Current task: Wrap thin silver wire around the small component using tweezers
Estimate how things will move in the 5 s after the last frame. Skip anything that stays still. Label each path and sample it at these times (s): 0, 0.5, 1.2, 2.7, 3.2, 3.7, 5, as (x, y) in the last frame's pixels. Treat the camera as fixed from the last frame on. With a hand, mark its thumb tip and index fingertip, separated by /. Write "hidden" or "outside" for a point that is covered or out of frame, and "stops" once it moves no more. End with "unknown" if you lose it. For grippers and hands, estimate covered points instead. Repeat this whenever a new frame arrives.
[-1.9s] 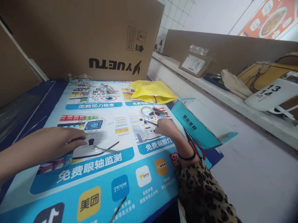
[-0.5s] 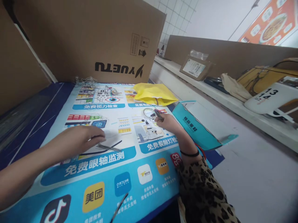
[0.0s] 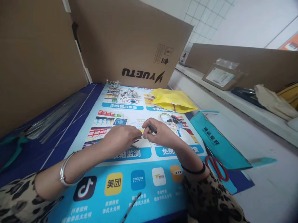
small yellow-handled pointed pliers: (152, 128) (152, 129) (158, 125) (173, 126) (174, 127) hidden (138, 120)
thin silver wire piece: hidden hidden (140, 131) (110, 132) (106, 127) (108, 128) (124, 125)
left hand: (136, 136)/(139, 138) (131, 131)/(133, 135) (141, 132)/(135, 132) (110, 125)/(108, 127) (96, 131)/(98, 134) (96, 135)/(100, 136) (120, 127)/(121, 128)
right hand: (147, 135)/(144, 130) (144, 135)/(143, 136) (144, 129)/(145, 133) (177, 131)/(177, 129) (177, 131)/(177, 133) unknown

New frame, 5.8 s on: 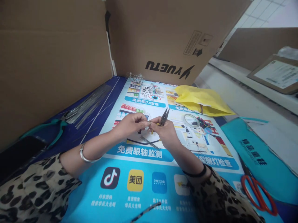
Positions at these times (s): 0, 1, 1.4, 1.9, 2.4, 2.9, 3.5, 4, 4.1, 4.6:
small yellow-handled pointed pliers: (163, 120) (160, 121) (164, 117) (152, 116) (151, 114) (159, 108) (158, 112) (149, 121) stops
thin silver wire piece: (147, 126) (147, 121) (149, 118) (143, 112) (144, 110) (140, 110) (137, 103) (142, 107) (142, 108) (145, 109)
left hand: (150, 124)/(145, 126) (147, 121)/(146, 121) (147, 116)/(150, 117) (144, 112)/(144, 113) (143, 110)/(143, 111) (138, 106)/(138, 108) (140, 100)/(138, 103) (143, 105)/(140, 107) stops
right hand: (149, 123)/(150, 125) (149, 123)/(146, 127) (151, 117)/(151, 121) (144, 116)/(143, 120) (146, 113)/(146, 118) (158, 109)/(156, 114) (158, 113)/(155, 120) (150, 118)/(147, 129) stops

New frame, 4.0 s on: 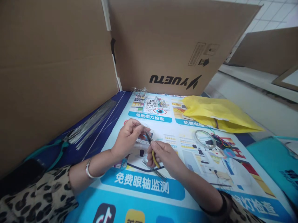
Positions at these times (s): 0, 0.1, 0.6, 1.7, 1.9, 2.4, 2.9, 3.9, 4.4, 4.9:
small yellow-handled pointed pliers: (151, 144) (151, 146) (152, 145) (152, 145) (152, 145) (152, 142) (152, 142) (153, 143) (160, 140) (157, 142)
thin silver wire piece: (142, 128) (143, 129) (145, 130) (146, 130) (146, 129) (146, 132) (146, 132) (146, 136) (148, 134) (147, 139)
left hand: (144, 125)/(141, 127) (144, 126)/(141, 128) (144, 127)/(141, 129) (145, 130)/(147, 130) (146, 131)/(148, 130) (147, 132)/(144, 132) (147, 132)/(145, 132) (148, 133)/(143, 134) (147, 130)/(143, 131) (150, 138)/(145, 137)
right hand: (152, 141)/(149, 152) (151, 141)/(149, 153) (153, 141)/(149, 152) (152, 141)/(149, 154) (151, 141)/(150, 154) (152, 143)/(153, 155) (153, 144)/(155, 154) (153, 147)/(155, 150) (159, 144)/(165, 144) (160, 145)/(165, 143)

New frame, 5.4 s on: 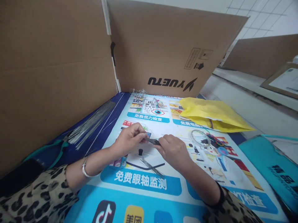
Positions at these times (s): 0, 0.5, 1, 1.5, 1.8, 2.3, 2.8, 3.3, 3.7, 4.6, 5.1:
small yellow-handled pointed pliers: (155, 142) (154, 143) (154, 144) (153, 145) (152, 145) (155, 144) (154, 144) (155, 144) (155, 144) (155, 144) (151, 147)
thin silver wire piece: (146, 138) (146, 139) (145, 141) (144, 142) (144, 141) (145, 140) (145, 140) (145, 140) (145, 140) (144, 131) (145, 133)
left hand: (147, 134)/(144, 135) (147, 137)/(144, 139) (146, 137)/(144, 138) (146, 137)/(143, 138) (144, 137)/(142, 138) (148, 135)/(141, 134) (149, 136)/(142, 135) (148, 135)/(142, 135) (149, 136)/(143, 136) (143, 127)/(142, 133) (145, 132)/(145, 136)
right hand: (154, 146)/(160, 146) (154, 146)/(161, 146) (158, 144)/(162, 145) (158, 144)/(162, 147) (152, 147)/(158, 147) (154, 146)/(161, 147) (154, 146)/(161, 147) (154, 147)/(162, 148) (154, 146)/(161, 147) (151, 146)/(157, 155) (149, 146)/(151, 160)

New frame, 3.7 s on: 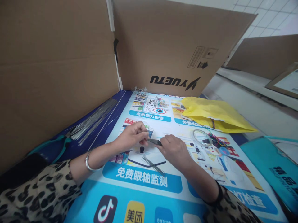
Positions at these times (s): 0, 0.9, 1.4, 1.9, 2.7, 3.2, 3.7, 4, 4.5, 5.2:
small yellow-handled pointed pliers: (156, 142) (157, 142) (153, 145) (153, 145) (153, 145) (157, 141) (154, 143) (154, 144) (153, 145) (151, 147)
thin silver wire piece: (147, 138) (146, 128) (147, 131) (148, 132) (147, 135) (146, 136) (145, 139) (146, 139) (146, 139) (143, 140)
left hand: (151, 134)/(145, 134) (145, 125)/(144, 131) (147, 129)/(147, 134) (148, 130)/(148, 135) (149, 131)/(145, 135) (148, 131)/(145, 135) (149, 134)/(145, 139) (149, 134)/(146, 138) (150, 135)/(146, 137) (146, 133)/(142, 136)
right hand: (156, 144)/(163, 146) (153, 144)/(159, 153) (151, 144)/(153, 158) (151, 142)/(152, 157) (151, 147)/(158, 156) (156, 144)/(164, 145) (159, 144)/(161, 143) (156, 146)/(161, 146) (150, 148)/(156, 150) (154, 147)/(160, 149)

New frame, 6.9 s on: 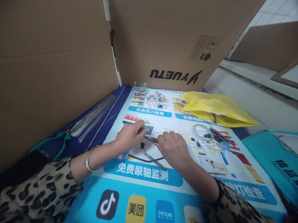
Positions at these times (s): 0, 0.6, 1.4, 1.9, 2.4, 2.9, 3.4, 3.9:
small yellow-handled pointed pliers: (154, 140) (155, 137) (154, 139) (157, 135) (155, 136) (161, 126) stops
thin silver wire piece: (145, 135) (147, 131) (145, 132) (146, 130) (146, 132) (137, 118) (141, 120) (141, 121)
left hand: (145, 130)/(144, 134) (147, 129)/(145, 129) (146, 129)/(144, 130) (143, 130)/(144, 131) (145, 129)/(145, 131) (139, 117)/(139, 117) (141, 120)/(141, 119) (142, 121)/(140, 123)
right hand: (155, 143)/(161, 142) (153, 140)/(159, 142) (153, 141)/(159, 144) (154, 137)/(160, 139) (154, 138)/(159, 140) (158, 128)/(164, 131) stops

